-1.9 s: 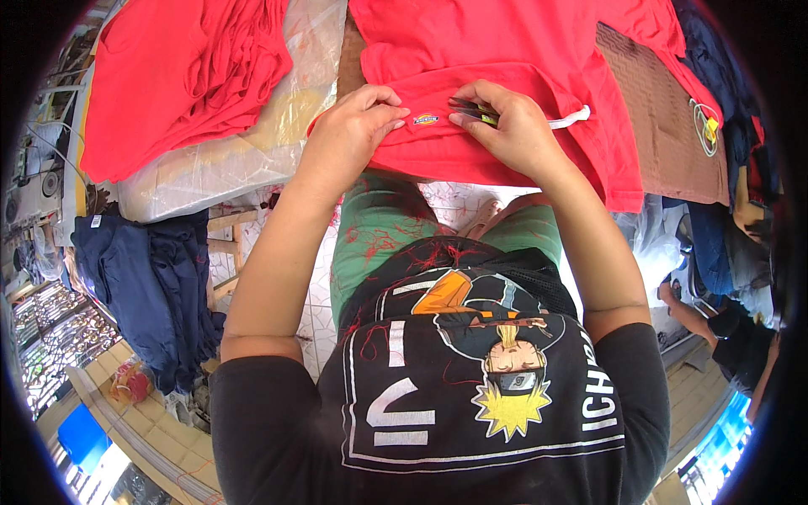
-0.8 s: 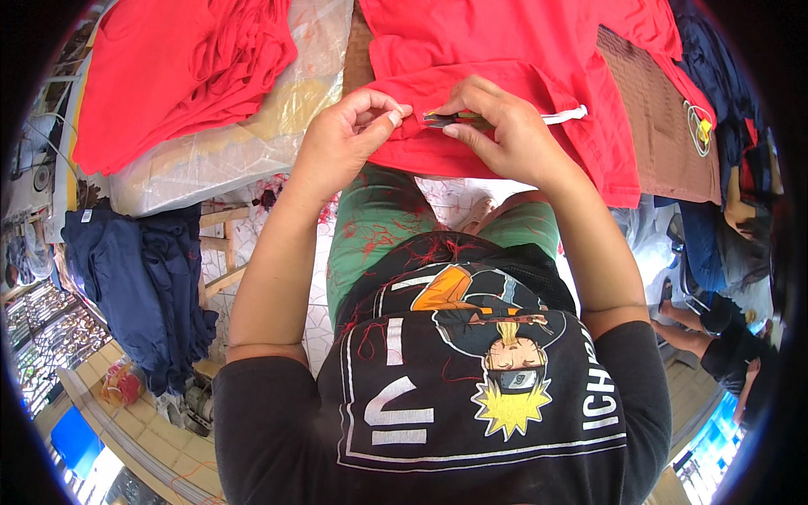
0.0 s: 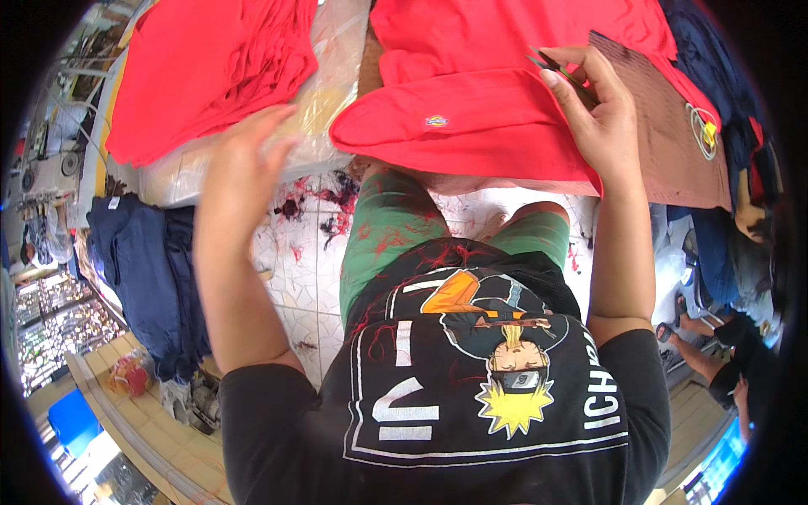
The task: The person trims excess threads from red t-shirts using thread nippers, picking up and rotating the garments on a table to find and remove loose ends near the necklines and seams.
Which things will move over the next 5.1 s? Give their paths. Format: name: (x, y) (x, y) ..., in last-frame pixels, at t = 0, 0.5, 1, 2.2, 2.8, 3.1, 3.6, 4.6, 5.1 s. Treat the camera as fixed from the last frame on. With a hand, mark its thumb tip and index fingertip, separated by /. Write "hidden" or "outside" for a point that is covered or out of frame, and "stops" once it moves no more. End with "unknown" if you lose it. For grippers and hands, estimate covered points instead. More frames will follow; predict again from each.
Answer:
red t-shirt: (480, 82) (393, 14) (395, 18) (436, 61) (430, 68) (448, 80) (450, 85) (436, 64) (406, 68)
thread nippers: (553, 67) (693, 123) hidden (623, 172) (584, 141) (593, 167) (570, 172) (582, 140) (616, 128)
left hand: (295, 135)/(290, 110) (123, 75)/(124, 76) (366, 95)/(360, 65) (392, 126)/(396, 106) (542, 146)/(543, 128) (536, 175)/(543, 165) (538, 182)/(547, 173) (558, 150)/(566, 118) (552, 136)/(577, 116)
right hand: (544, 78)/(550, 57) (674, 96)/(672, 92) outside (603, 161)/(603, 145) (573, 143)/(573, 123) (579, 163)/(587, 140) (564, 176)/(571, 162) (575, 138)/(580, 113) (592, 123)/(592, 126)

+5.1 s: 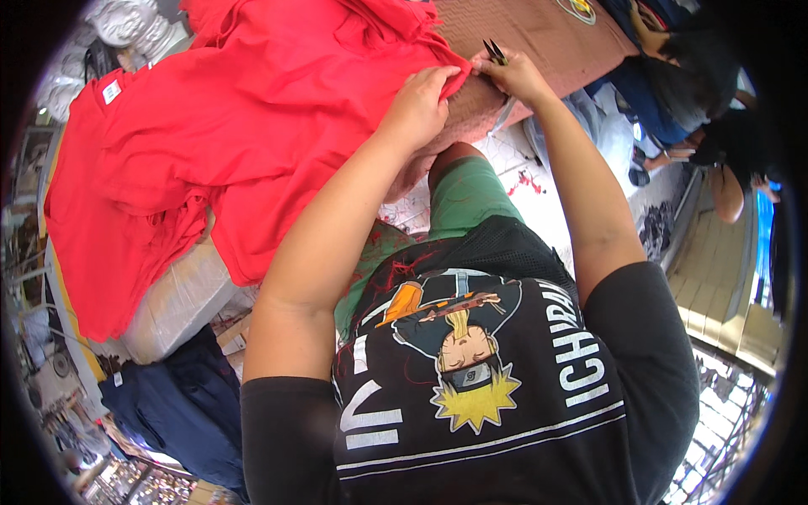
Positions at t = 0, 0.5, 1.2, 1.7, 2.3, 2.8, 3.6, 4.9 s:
red t-shirt: (284, 120) (290, 115) (370, 61) (329, 74) (313, 90) (316, 96) (318, 91) (312, 94)
thread nippers: (495, 53) (491, 64) (519, 58) (490, 89) (497, 72) (490, 93) (493, 94) (486, 91)
left hand: (443, 98)/(453, 67) (455, 90)/(460, 61) (485, 87)/(478, 91) (465, 96)/(468, 74) (461, 89)/(454, 90) (460, 84)/(453, 88) (453, 105)/(455, 82) (449, 75)/(443, 77)
right hand: (472, 63)/(473, 65) (469, 70)/(468, 73) (503, 58)/(492, 62) (473, 91)/(472, 89) (487, 77)/(481, 68) (488, 100)/(482, 89) (481, 99)/(467, 76) (485, 95)/(487, 78)

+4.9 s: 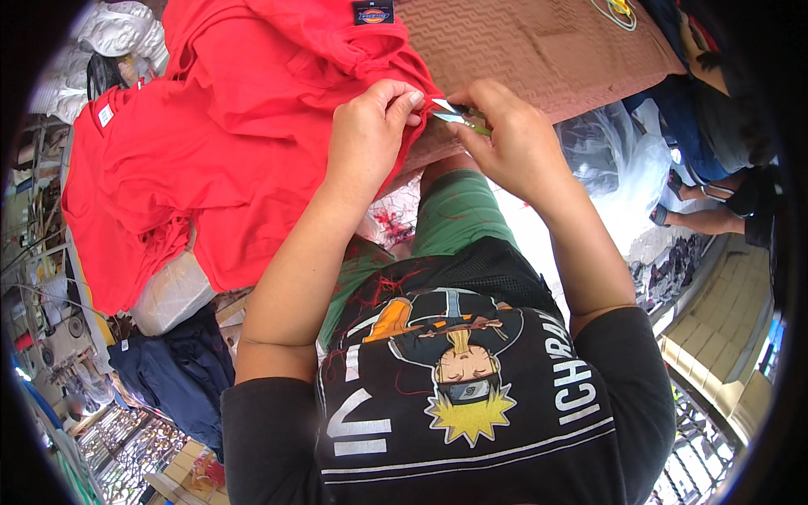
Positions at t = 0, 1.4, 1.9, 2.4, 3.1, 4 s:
red t-shirt: (265, 126) (266, 121) (255, 125) (253, 125) (255, 126) (232, 137)
thread nippers: (460, 117) (454, 78) (466, 78) (472, 95) (451, 112) (483, 103)
left hand: (417, 96)/(415, 96) (412, 96)/(414, 81) (419, 134)/(405, 100) (419, 122)/(410, 88) (419, 121)/(411, 94) (276, 147)/(276, 138)
right hand: (457, 123)/(463, 100) (435, 89)/(442, 97) (434, 81)/(436, 99) (424, 108)/(424, 94) (442, 128)/(449, 103) (469, 110)/(474, 92)

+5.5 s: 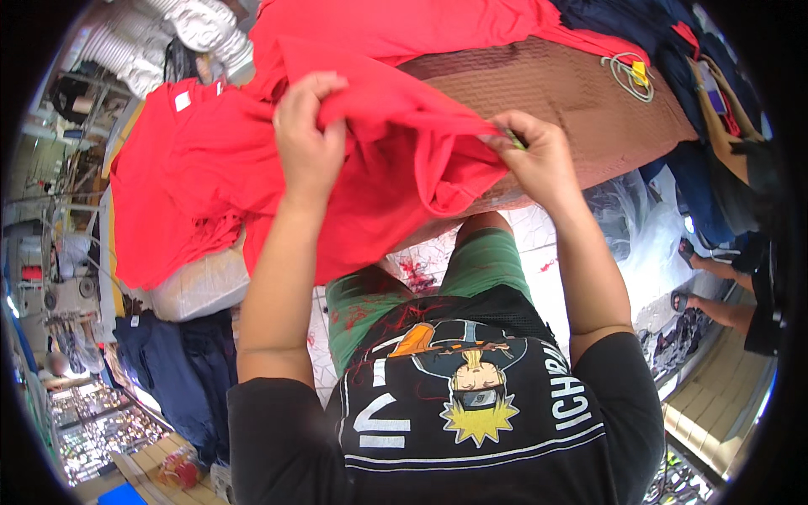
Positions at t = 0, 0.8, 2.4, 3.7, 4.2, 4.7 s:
red t-shirt: (347, 151) (354, 143) (371, 155) hidden (433, 122) (446, 121)
thread nippers: (510, 136) (497, 129) (561, 139) hidden (602, 186) (610, 172)
left hand: (333, 109)/(340, 83) (424, 101)/(417, 92) (496, 117)/(489, 110) unknown
right hand: (482, 138)/(482, 131) (481, 129)/(495, 124) (541, 130)/(544, 150) unknown

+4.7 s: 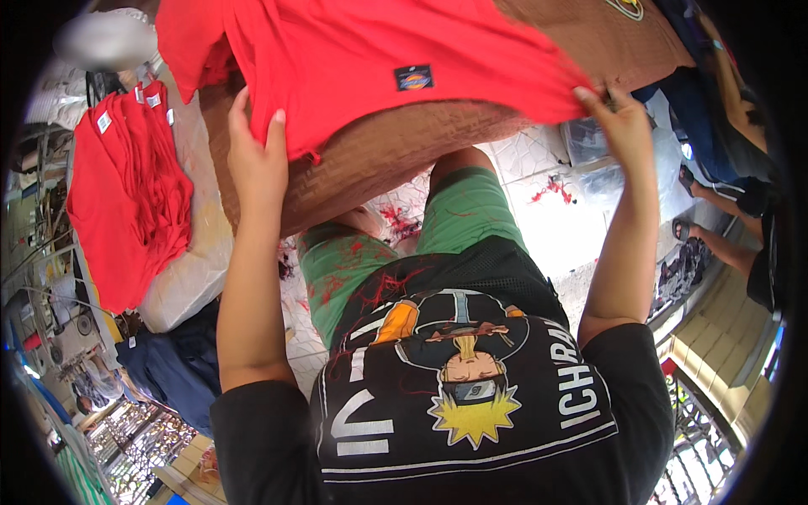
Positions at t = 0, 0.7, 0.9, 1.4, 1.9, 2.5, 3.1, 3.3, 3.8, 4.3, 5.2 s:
red t-shirt: (385, 53) (409, 67) (417, 56) (409, 55) (403, 52) (403, 52) (386, 67) (393, 56) (392, 48) stops
thread nippers: (606, 97) (505, 137) (530, 132) (556, 60) (446, 65) (418, 92) (472, 75) (478, 75) (464, 81) (451, 87) (443, 99)
left hand: (284, 111)/(250, 91) (431, 157)/(437, 122) (405, 132)/(415, 110) (336, 120)/(321, 107) (411, 79)/(403, 74) (395, 62)/(399, 60) (262, 191)/(251, 165) (293, 134)/(283, 123) (297, 101)/(292, 82) (388, 106)/(378, 83) (373, 119)/(385, 89)
right hand: (574, 94)/(581, 98) (486, 144)/(494, 115) (517, 125)/(521, 104) (529, 67)/(547, 58) (438, 70)/(441, 56) (422, 96)/(421, 84) (454, 79)/(455, 56) (459, 76)/(460, 63) (563, 24)/(564, 13) (450, 91)/(428, 72) (415, 103)/(416, 96)

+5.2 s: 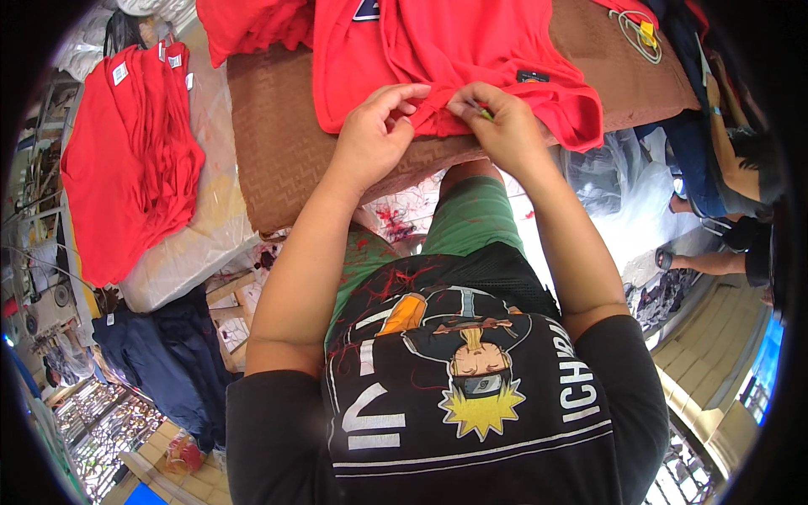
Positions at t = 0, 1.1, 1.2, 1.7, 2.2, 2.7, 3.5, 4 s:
red t-shirt: (442, 53) (441, 53) (443, 56) (440, 58) (438, 66) (439, 73) stops
thread nippers: (478, 110) (470, 124) (451, 129) (473, 99) (482, 97) (467, 117) (463, 123) (457, 120)
left hand: (409, 117)/(425, 90) (408, 113)/(421, 97) (409, 118)/(426, 98) (425, 131)/(434, 117) (427, 108)/(419, 112) (427, 106)/(420, 109) (428, 105)/(420, 107) (426, 109)/(413, 122)
right hand: (453, 108)/(452, 102) (444, 130)/(455, 117) (436, 132)/(445, 119) (445, 103)/(441, 121) (460, 107)/(453, 98) (454, 129)/(458, 115) (459, 130)/(463, 119) (446, 132)/(450, 117)

